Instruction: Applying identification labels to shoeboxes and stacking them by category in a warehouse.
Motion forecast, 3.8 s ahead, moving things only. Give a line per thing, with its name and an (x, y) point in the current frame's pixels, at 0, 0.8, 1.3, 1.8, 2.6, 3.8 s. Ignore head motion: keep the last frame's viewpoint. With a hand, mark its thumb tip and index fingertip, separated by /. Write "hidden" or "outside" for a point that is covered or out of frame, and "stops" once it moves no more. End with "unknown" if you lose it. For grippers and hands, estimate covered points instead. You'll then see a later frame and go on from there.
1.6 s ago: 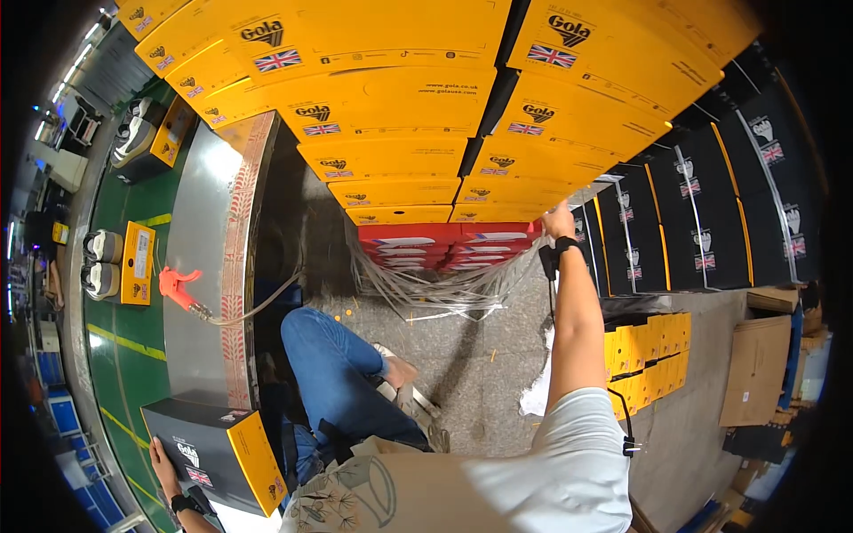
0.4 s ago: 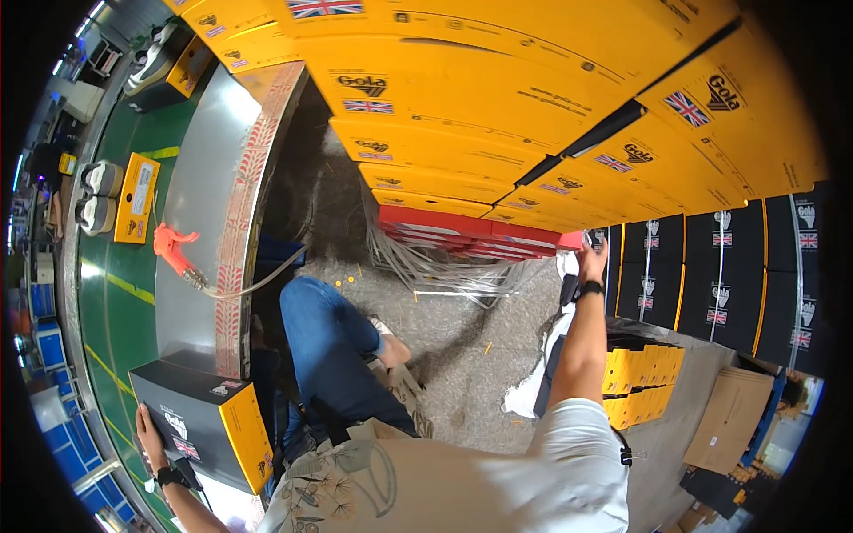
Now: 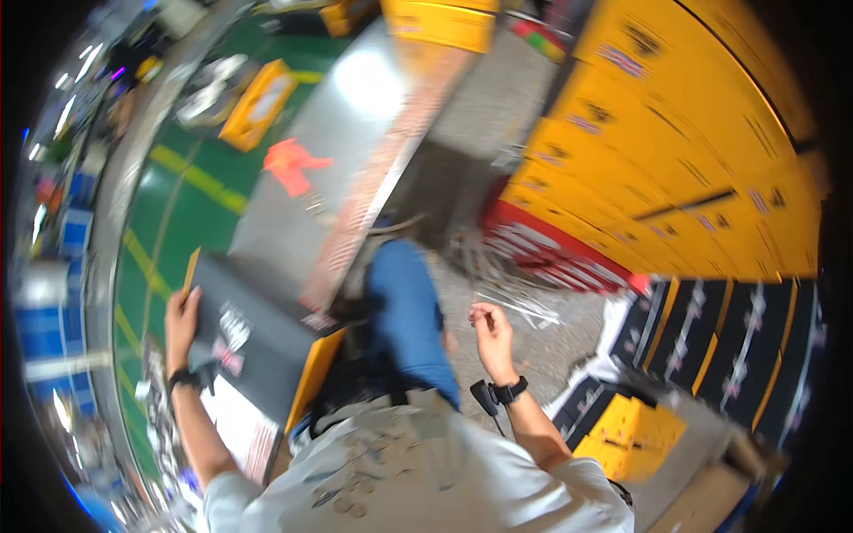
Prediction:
black and yellow shoebox: (256, 340) (219, 321) (219, 323) (207, 333) (135, 351) (128, 358)
white barcode label: hidden (154, 378) (154, 378) (154, 378) (121, 377) (144, 339)
left hand: (195, 290)/(193, 289) (201, 269)/(199, 264) (202, 265)/(204, 263) (157, 343)/(152, 343) (127, 385)/(117, 382) (148, 356)/(139, 352)
right hand: (479, 318)/(476, 312) (307, 339)/(283, 343) (314, 339)/(286, 344) (315, 335)/(285, 340) (137, 323)/(133, 305) (150, 322)/(152, 308)

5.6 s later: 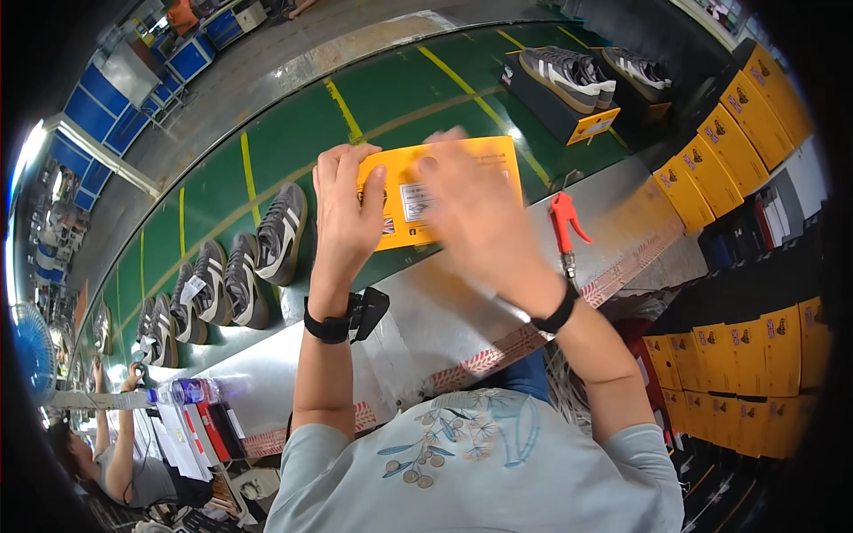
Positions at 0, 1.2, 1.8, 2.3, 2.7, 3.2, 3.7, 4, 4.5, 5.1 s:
black and yellow shoebox: (437, 191) (382, 177) (405, 175) (405, 175) (420, 173) (425, 158) (436, 154) stops
black and yellow shoebox: hidden hidden hidden (815, 308) (812, 313) (815, 312) (498, 300) (444, 312) (436, 310) (428, 293)
pair of grey sneakers: (267, 253) (271, 255) (304, 225) (405, 132) (411, 137) (421, 131) stops
white barcode label: (426, 201) (468, 191) stops
left hand: (385, 174)/(375, 152) (291, 273)/(277, 270) (313, 226)/(302, 225) (446, 155)/(426, 141) (413, 186)/(380, 149) (421, 201)/(393, 170) (340, 245)/(379, 235) (311, 278)/(333, 278) (304, 287)/(328, 278) (289, 288)/(317, 266)
right hand: (426, 221)/(428, 171) (432, 235)/(414, 209) (544, 251)/(542, 214) unknown

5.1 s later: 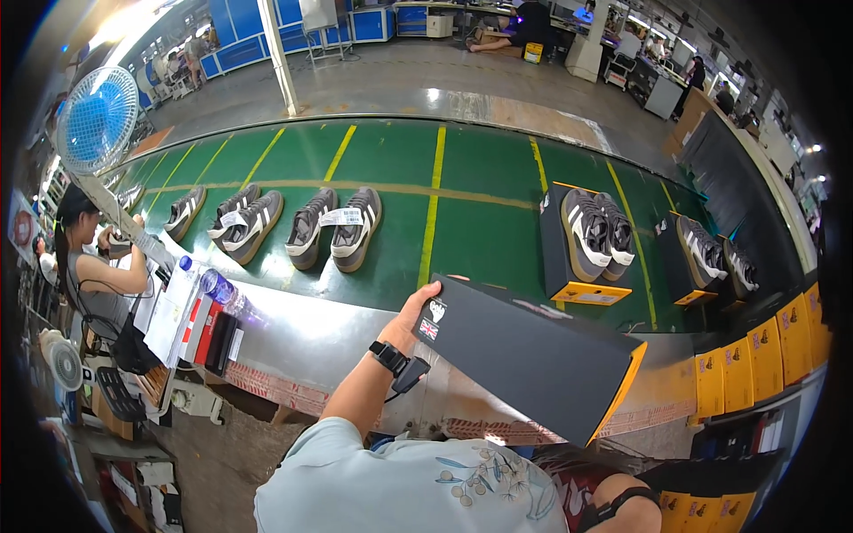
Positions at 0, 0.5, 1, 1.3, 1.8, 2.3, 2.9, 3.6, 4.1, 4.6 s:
black and yellow shoebox: (530, 357) (528, 376) (521, 378) (513, 371) (502, 369) (492, 364) (480, 364) (477, 356) (481, 336) (477, 305)
white barcode label: (341, 217) (341, 217) (341, 217) (341, 217) (341, 217) (341, 217) (341, 217) (341, 217) (341, 217) (369, 207)
left hand: (443, 280)/(469, 280) (452, 295)/(475, 291) (452, 287)/(476, 287) (450, 277)/(472, 282) (445, 270)/(469, 277) (443, 264)/(464, 275) (429, 264)/(451, 273) (400, 266)/(433, 279) (372, 237)/(365, 233) (347, 213)/(345, 211)
right hand: outside outside outside outside outside outside outside (517, 413)/(572, 351) (505, 392)/(541, 349) (475, 348)/(475, 296)

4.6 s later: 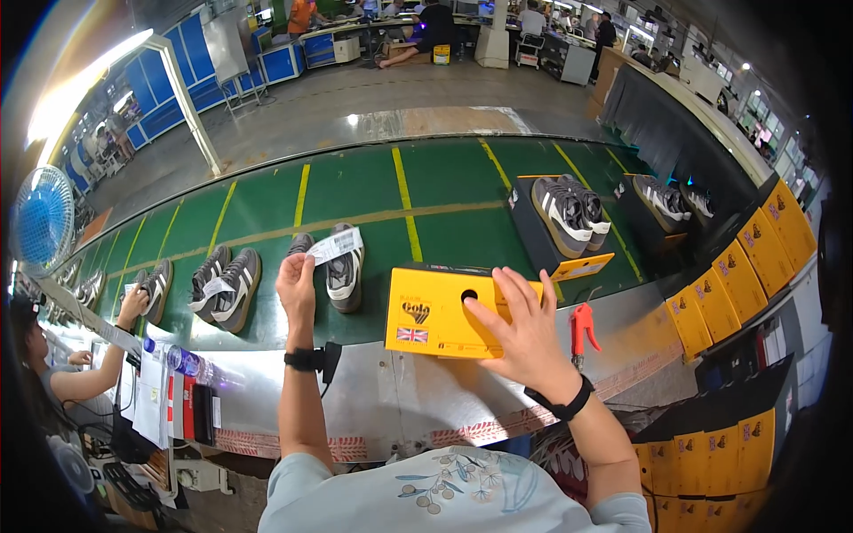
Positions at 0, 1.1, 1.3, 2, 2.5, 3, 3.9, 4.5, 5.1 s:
black and yellow shoebox: (467, 313) (439, 295) (438, 296) (444, 298) (451, 296) (446, 297) (457, 306) (434, 279) (426, 275)
white barcode label: (335, 245) (451, 302) (454, 301) (462, 299) (466, 297) (467, 300) (501, 310) (443, 305) (443, 305)
left hand: (309, 259)/(306, 258) (406, 288)/(399, 287) (406, 289)/(400, 287) (415, 299)/(411, 291) (417, 297)/(413, 290) (421, 298)/(415, 290) (436, 270)/(436, 255) (416, 291)/(413, 270) (337, 308)/(325, 292)
right hand: (481, 355)/(469, 303) (483, 312)/(497, 305) (488, 307)/(501, 301) (495, 303)/(510, 299) (496, 300)/(512, 297) (499, 303)/(510, 279) (434, 335)/(460, 284) (503, 316)/(521, 282) (717, 438)/(735, 419)

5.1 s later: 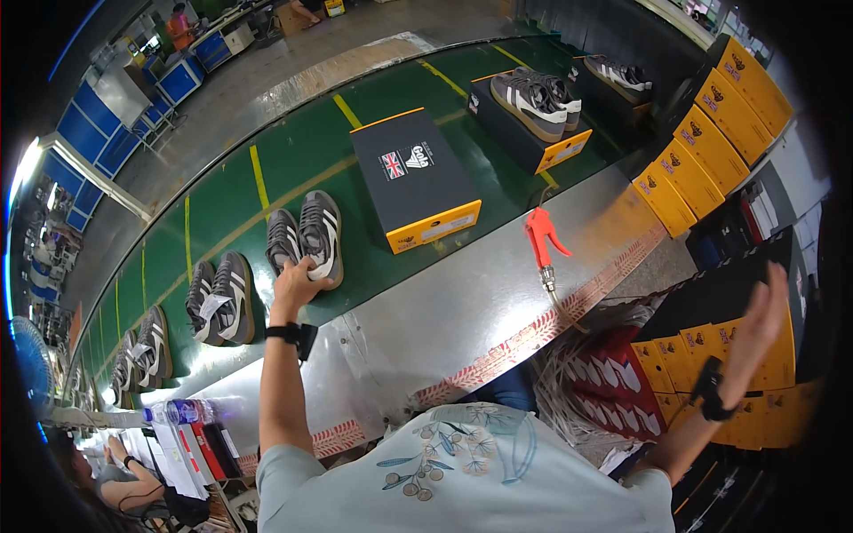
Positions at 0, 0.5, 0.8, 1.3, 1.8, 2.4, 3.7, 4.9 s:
black and yellow shoebox: (770, 326) (775, 320) (774, 324) (789, 305) (524, 316) (403, 369) (261, 314) (255, 327)
pair of grey sneakers: (305, 243) (361, 157) (403, 164) stops
white barcode label: (212, 305) (212, 305) (212, 305) (212, 305) (212, 305) (212, 305) (258, 311) (325, 294)
left hand: (326, 279)/(308, 268) (388, 172)/(364, 167) (451, 199)/(426, 178) (417, 226)/(386, 201) (359, 243)/(403, 238) (309, 312)/(340, 300) (221, 316)/(215, 312) (281, 318)/(277, 308)
right hand: (759, 286)/(769, 263) (785, 352)/(797, 340) (782, 356)/(794, 346) (788, 374)/(795, 366) (658, 324)/(659, 305) (530, 339)/(523, 318) (347, 320)/(294, 266) (344, 298)/(364, 286)

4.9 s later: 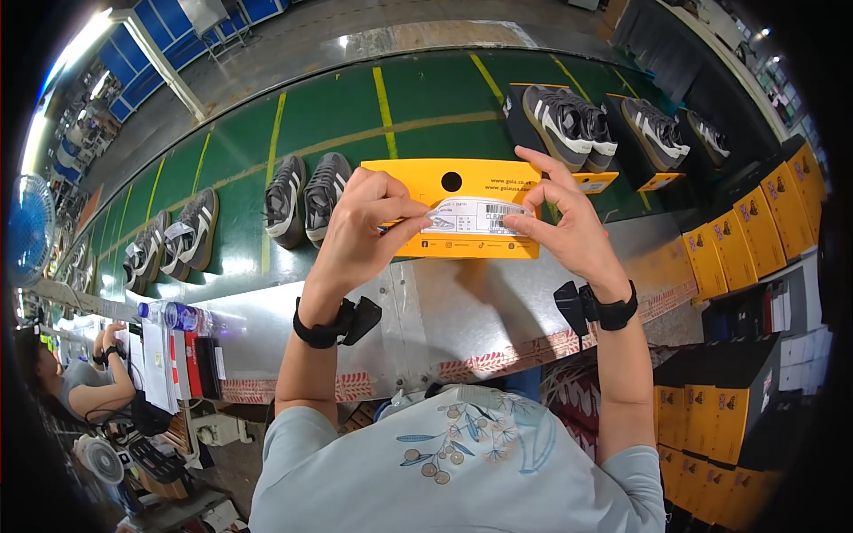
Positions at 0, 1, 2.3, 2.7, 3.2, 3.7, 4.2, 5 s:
black and yellow shoebox: (450, 209) (491, 195) (516, 171) (511, 162) (511, 162) (511, 162) (507, 174) (527, 159)
black and yellow shoebox: (740, 402) (740, 402) (740, 402) (740, 402) (740, 402) (732, 389) (735, 387) (644, 299)
pair of grey sneakers: (305, 200) (305, 200) (305, 200) (340, 195) (389, 167) (507, 137) (563, 128) (563, 128)
white barcode label: (473, 217) (481, 212) (514, 212) stops
left hand: (420, 225)/(422, 213) (434, 216)/(438, 205) (476, 201)/(478, 179) (314, 214)/(313, 201) (389, 175)/(368, 173) (515, 182)/(499, 159) (483, 208)/(454, 173) (502, 193)/(507, 197)
right hand: (509, 225)/(531, 220) (523, 216)/(542, 211) (551, 237)/(569, 197) (575, 274)/(589, 233) (750, 399)/(767, 393) (726, 413)/(741, 408) (726, 422)/(741, 416) (699, 379)/(711, 356)

